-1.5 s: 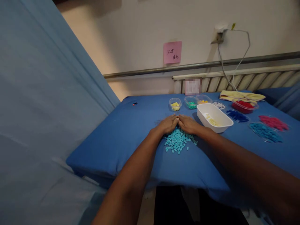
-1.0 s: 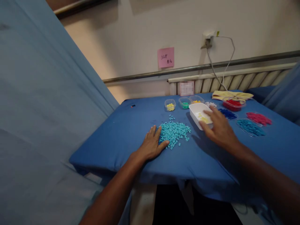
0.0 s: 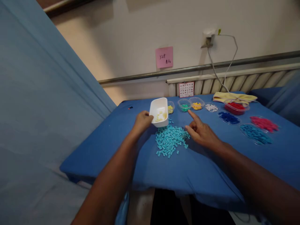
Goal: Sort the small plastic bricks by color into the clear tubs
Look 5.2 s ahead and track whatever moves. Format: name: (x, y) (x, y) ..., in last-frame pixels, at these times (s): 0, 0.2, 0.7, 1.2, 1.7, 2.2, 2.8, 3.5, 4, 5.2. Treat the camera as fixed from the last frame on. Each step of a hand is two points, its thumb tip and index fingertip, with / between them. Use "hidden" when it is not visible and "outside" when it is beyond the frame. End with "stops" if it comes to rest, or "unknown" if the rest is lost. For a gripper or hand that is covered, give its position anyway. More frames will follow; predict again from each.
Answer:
white rectangular tub: (159, 112) (144, 117) (143, 116) (143, 116) (143, 116) (143, 116) (143, 116) (143, 116) (143, 116) hidden
pile of turquoise bricks: (171, 139) (171, 139) (171, 139) (171, 139) (171, 139) (171, 139) (171, 139) (175, 131) (178, 134) (179, 134)
left hand: (151, 118)/(152, 117) (137, 119)/(138, 120) (169, 131)/(161, 111) (168, 136)/(160, 115) (168, 135)/(161, 116) (170, 135)/(165, 118) (168, 138)/(164, 126) (193, 133)/(184, 123) (173, 137)/(172, 128) unknown
right hand: (186, 127)/(188, 111) (189, 131)/(192, 112) (184, 132)/(187, 112) (185, 133)/(186, 114) (184, 133)/(185, 114) (183, 133)/(184, 115) (188, 129)/(186, 128) (192, 122)/(189, 122) (188, 123)/(185, 128) (191, 122)/(193, 130)

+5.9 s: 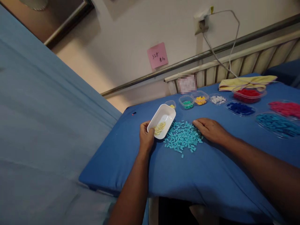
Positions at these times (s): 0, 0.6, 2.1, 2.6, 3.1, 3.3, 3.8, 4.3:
white rectangular tub: (162, 121) (168, 121) (140, 119) (141, 118) (143, 114) stops
clear lid for teal bricks: (278, 125) (278, 125) (278, 125) (278, 125) (278, 125) (278, 125) (278, 125) (272, 119)
left hand: (154, 129)/(151, 124) (163, 134)/(156, 119) (141, 124)/(137, 122) (142, 125)/(135, 122) (149, 119)/(139, 112) (169, 120)/(165, 114) (189, 126)/(188, 118) (192, 132)/(188, 121)
right hand: (193, 122)/(199, 130) (193, 123)/(199, 131) (195, 124)/(199, 131) (194, 124)/(198, 131) (193, 123)/(199, 130) (192, 122)/(196, 129) (191, 120)/(191, 123) (261, 122)/(285, 112)

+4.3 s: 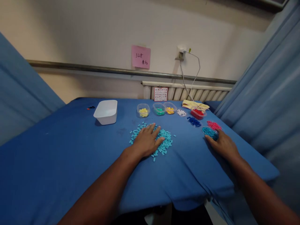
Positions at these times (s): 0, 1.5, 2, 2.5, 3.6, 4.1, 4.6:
pile of turquoise bricks: (158, 141) (142, 157) stops
clear lid for teal bricks: (210, 133) (177, 127) (172, 126) (95, 155) stops
clear lid for dark blue bricks: (194, 122) (194, 122) (194, 122) (194, 122) (170, 126) (124, 127) (96, 151)
left hand: (164, 139)/(161, 129) (150, 125)/(151, 132) (149, 125)/(152, 130) unknown
right hand: (205, 134)/(214, 129) (181, 133)/(180, 117) (173, 133)/(180, 120) (141, 145)/(146, 130) (173, 131)/(165, 120) (127, 134)/(135, 118) (148, 132)/(153, 123)

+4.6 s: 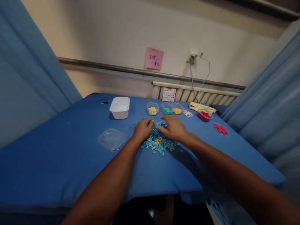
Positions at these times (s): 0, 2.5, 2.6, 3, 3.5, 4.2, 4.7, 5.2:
clear lid for pink bricks: (220, 129) hidden (107, 140) stops
clear lid for white bricks: (188, 114) (188, 114) (188, 114) (188, 114) (188, 114) (187, 113) (185, 124) (168, 115)

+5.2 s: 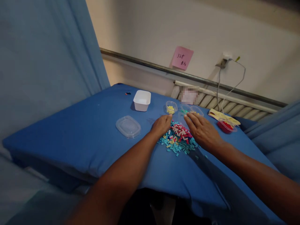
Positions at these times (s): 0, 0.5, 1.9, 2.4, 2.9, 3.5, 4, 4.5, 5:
clear lid for white bricks: (188, 115) (124, 125) (127, 130) (116, 118) (118, 115) stops
clear tub for yellow bricks: (171, 108) (171, 108) (171, 108) (171, 108) (171, 108) (171, 108) (183, 118) (178, 103) (173, 107)
left hand: (171, 115)/(171, 123) (173, 120)/(173, 124) (177, 125)/(175, 126) (173, 120)/(173, 121) unknown
right hand: (191, 127)/(183, 116) (126, 133)/(134, 121) (122, 139)/(131, 126) (111, 129)/(123, 115) (148, 102)/(152, 101) (175, 110)/(175, 112) (190, 122)/(191, 125) (183, 105)/(183, 109) (196, 111)/(196, 113)

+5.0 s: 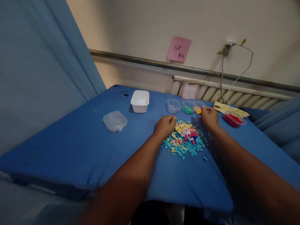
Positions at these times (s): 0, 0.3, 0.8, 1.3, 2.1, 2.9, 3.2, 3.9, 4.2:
clear tub for green bricks: (188, 108) (188, 108) (204, 116) (202, 119) (199, 112) (191, 107) stops
clear tub for orange bricks: (198, 108) (198, 108) (198, 108) (198, 108) (198, 108) (198, 108) (200, 108) (196, 120) (192, 120)
left hand: (176, 118)/(175, 125) (176, 118)/(175, 125) (176, 117)/(174, 124) (190, 135)/(192, 131) (182, 128)/(183, 122) (194, 140)/(195, 130) (194, 146)/(195, 144) (166, 118)/(166, 116) (165, 117)/(165, 112)
right hand: (200, 107)/(200, 108) (190, 110)/(191, 111) (214, 121)/(210, 120) (216, 123)/(209, 121) (210, 123)/(205, 124) (206, 105)/(206, 106) (202, 107)/(203, 109) (203, 113)/(201, 109) (199, 113)/(198, 110)

